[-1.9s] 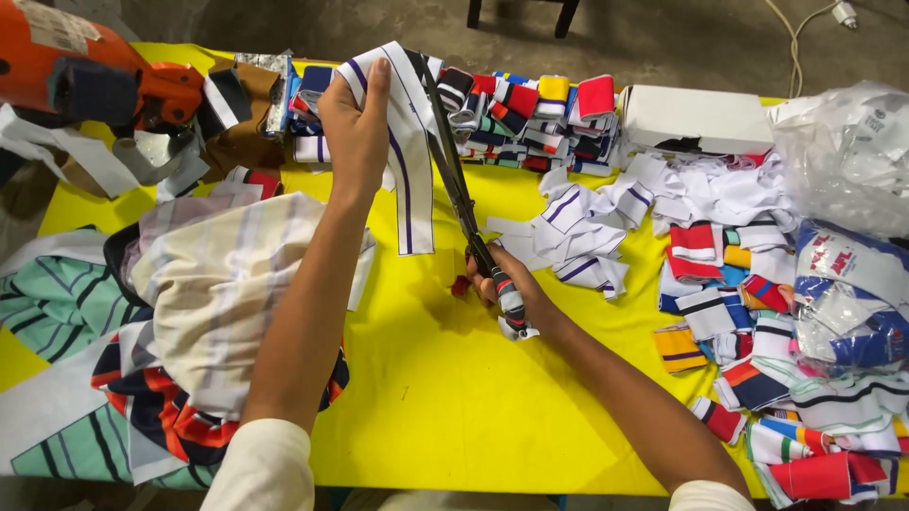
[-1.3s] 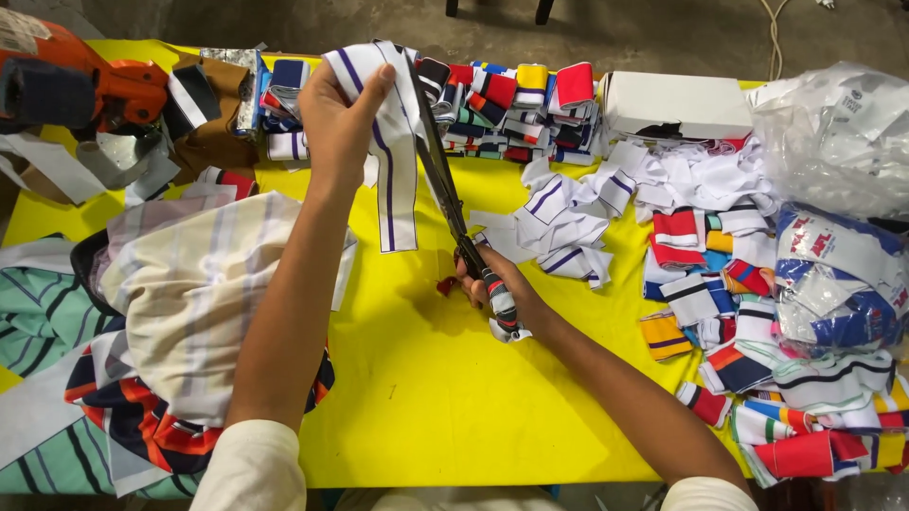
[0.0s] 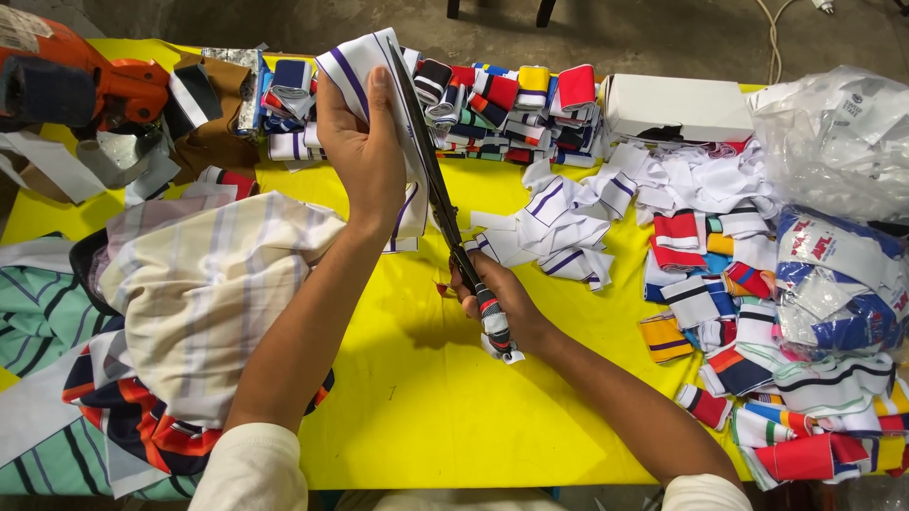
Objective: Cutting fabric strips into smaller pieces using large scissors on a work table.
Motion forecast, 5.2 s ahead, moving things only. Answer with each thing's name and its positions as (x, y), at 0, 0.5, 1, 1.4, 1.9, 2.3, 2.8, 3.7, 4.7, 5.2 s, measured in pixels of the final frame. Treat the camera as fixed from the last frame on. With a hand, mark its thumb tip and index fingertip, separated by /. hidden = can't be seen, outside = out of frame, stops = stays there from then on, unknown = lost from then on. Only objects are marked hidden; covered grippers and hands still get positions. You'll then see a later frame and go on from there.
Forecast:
large black scissors: (449, 227) (446, 225) (448, 225) (448, 224) (449, 225) (448, 226) (465, 228) (471, 308) stops
white fabric strip with purple stripes: (389, 114) (390, 115) (392, 115) (392, 113) (393, 113) (392, 114) (320, 93) (443, 129) (393, 142) (466, 182)
thin white fabric offcut: hidden hidden hidden hidden hidden hidden (448, 193) hidden (517, 152) (500, 183)
left hand: (376, 77)/(370, 68) (371, 78)/(366, 65) (374, 79)/(367, 63) (368, 78)/(362, 62) (370, 77)/(364, 59) (370, 78)/(364, 62) (261, 28)/(243, 7) (467, 135)/(441, 67) (407, 109)/(409, 73) (481, 181)/(461, 118)
right hand: (458, 290)/(453, 287) (458, 292)/(456, 292) (457, 292)/(462, 295) (455, 292)/(462, 295) (453, 292)/(469, 299) (451, 292)/(470, 298) (491, 302)/(489, 286) (492, 258)/(501, 192) (591, 171)/(585, 180) (478, 234)/(469, 212)

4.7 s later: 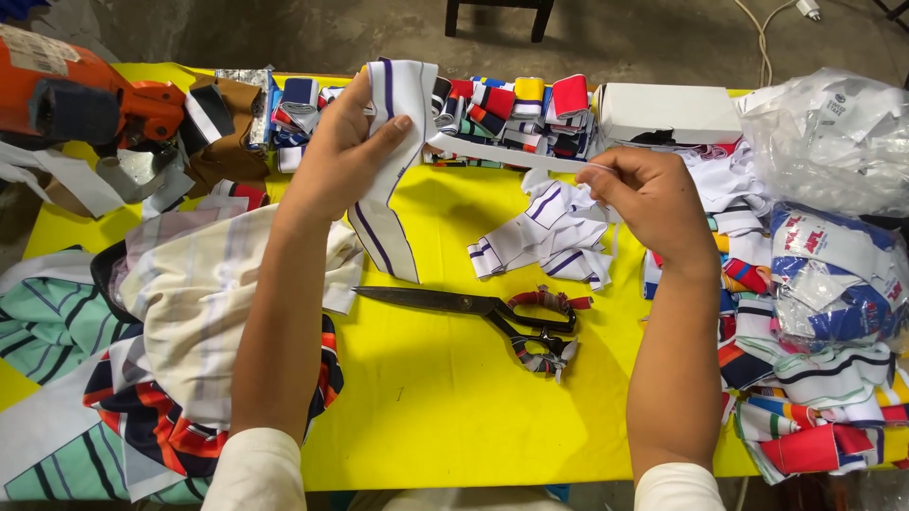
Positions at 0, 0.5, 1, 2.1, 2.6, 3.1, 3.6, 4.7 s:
large black scissors: (476, 305) (476, 305) (476, 305) (472, 303) (472, 302) (474, 291) (531, 223) (470, 240)
white fabric strip with purple stripes: (398, 149) (467, 185) (439, 185) (423, 184) (420, 173) (408, 170) (390, 140) (360, 127)
thin white fabric offcut: (514, 156) (498, 185) (482, 215) (476, 199) (472, 201) (464, 201) hidden (465, 215)
left hand: (411, 118)/(412, 85) (480, 183)/(461, 126) (452, 141)/(462, 159) (436, 144)/(436, 120) (428, 115)/(437, 121) (420, 114)/(427, 110) (371, 82)/(371, 83) (364, 74)/(346, 74)
right hand: (584, 172)/(579, 181) (479, 234)/(470, 214) (501, 234)/(500, 216) (535, 357)/(519, 308) (538, 334)/(518, 305) (545, 314)/(527, 293) (609, 276)/(541, 262) (500, 267)/(491, 284)

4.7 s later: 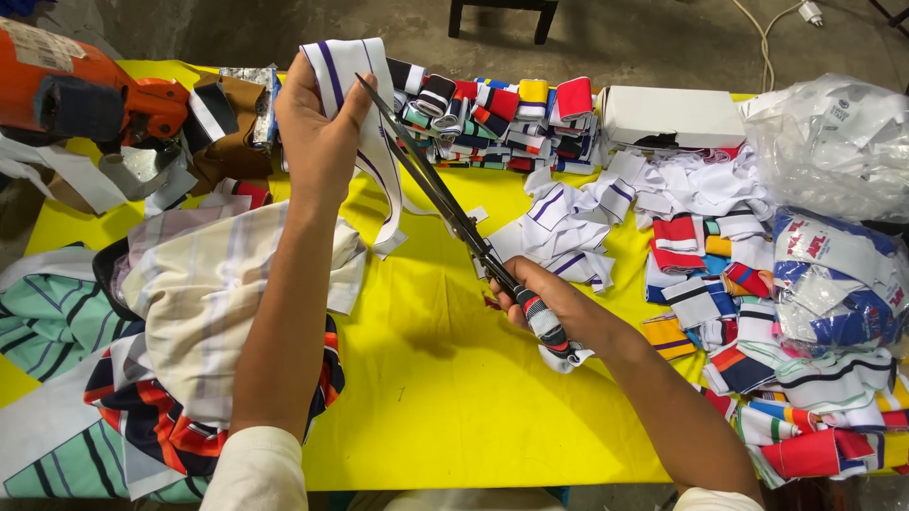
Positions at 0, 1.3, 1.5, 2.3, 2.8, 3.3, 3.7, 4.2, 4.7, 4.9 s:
large black scissors: (473, 241) (460, 230) (457, 232) (462, 231) (458, 235) (464, 230) (470, 230) (462, 233) stops
white fabric strip with purple stripes: (365, 128) (405, 138) (408, 141) (413, 147) (403, 141) (412, 124) (418, 124) (414, 132) stops
left hand: (370, 75)/(352, 75) (397, 93)/(397, 85) (375, 85)/(407, 109) (391, 88)/(392, 100) (366, 89)/(387, 93) (439, 114)/(410, 97) (441, 117)/(420, 102) (399, 96)/(398, 94) stops
right hand: (503, 268)/(493, 286) (455, 302)/(468, 277) (462, 294)/(466, 283) (470, 292)/(468, 289) (464, 294)/(462, 287) (475, 297)/(468, 293) (474, 293)/(468, 282) (470, 301)/(468, 296) (466, 301)/(469, 299) (468, 302)/(475, 305)

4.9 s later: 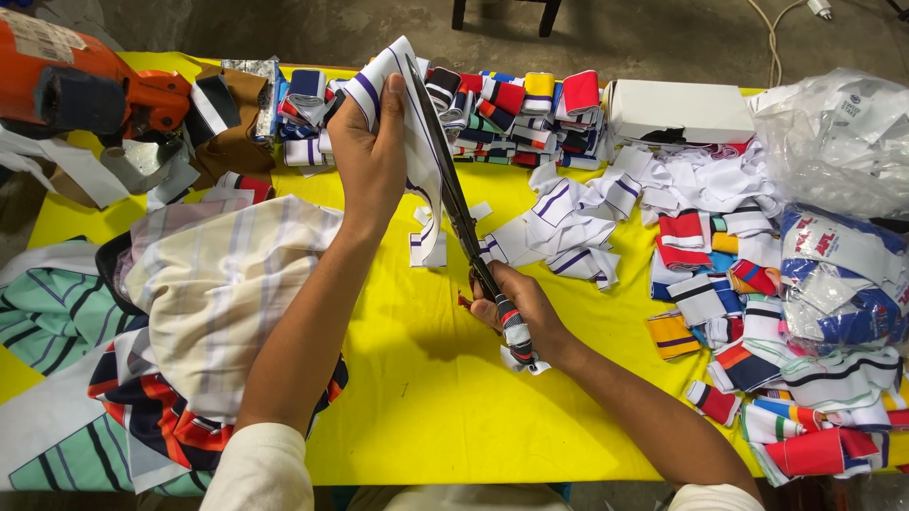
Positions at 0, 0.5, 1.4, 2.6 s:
large black scissors: (467, 231) (465, 233) (465, 234) (460, 298)
white fabric strip with purple stripes: (416, 128) (416, 135) (413, 138) (386, 137)
left hand: (401, 87)/(406, 84) (402, 87)/(408, 84) (401, 85)/(406, 83) (403, 100)/(374, 83)
right hand: (473, 298)/(480, 302) (470, 299)/(479, 306) (467, 299)/(490, 312) (524, 338)/(511, 310)

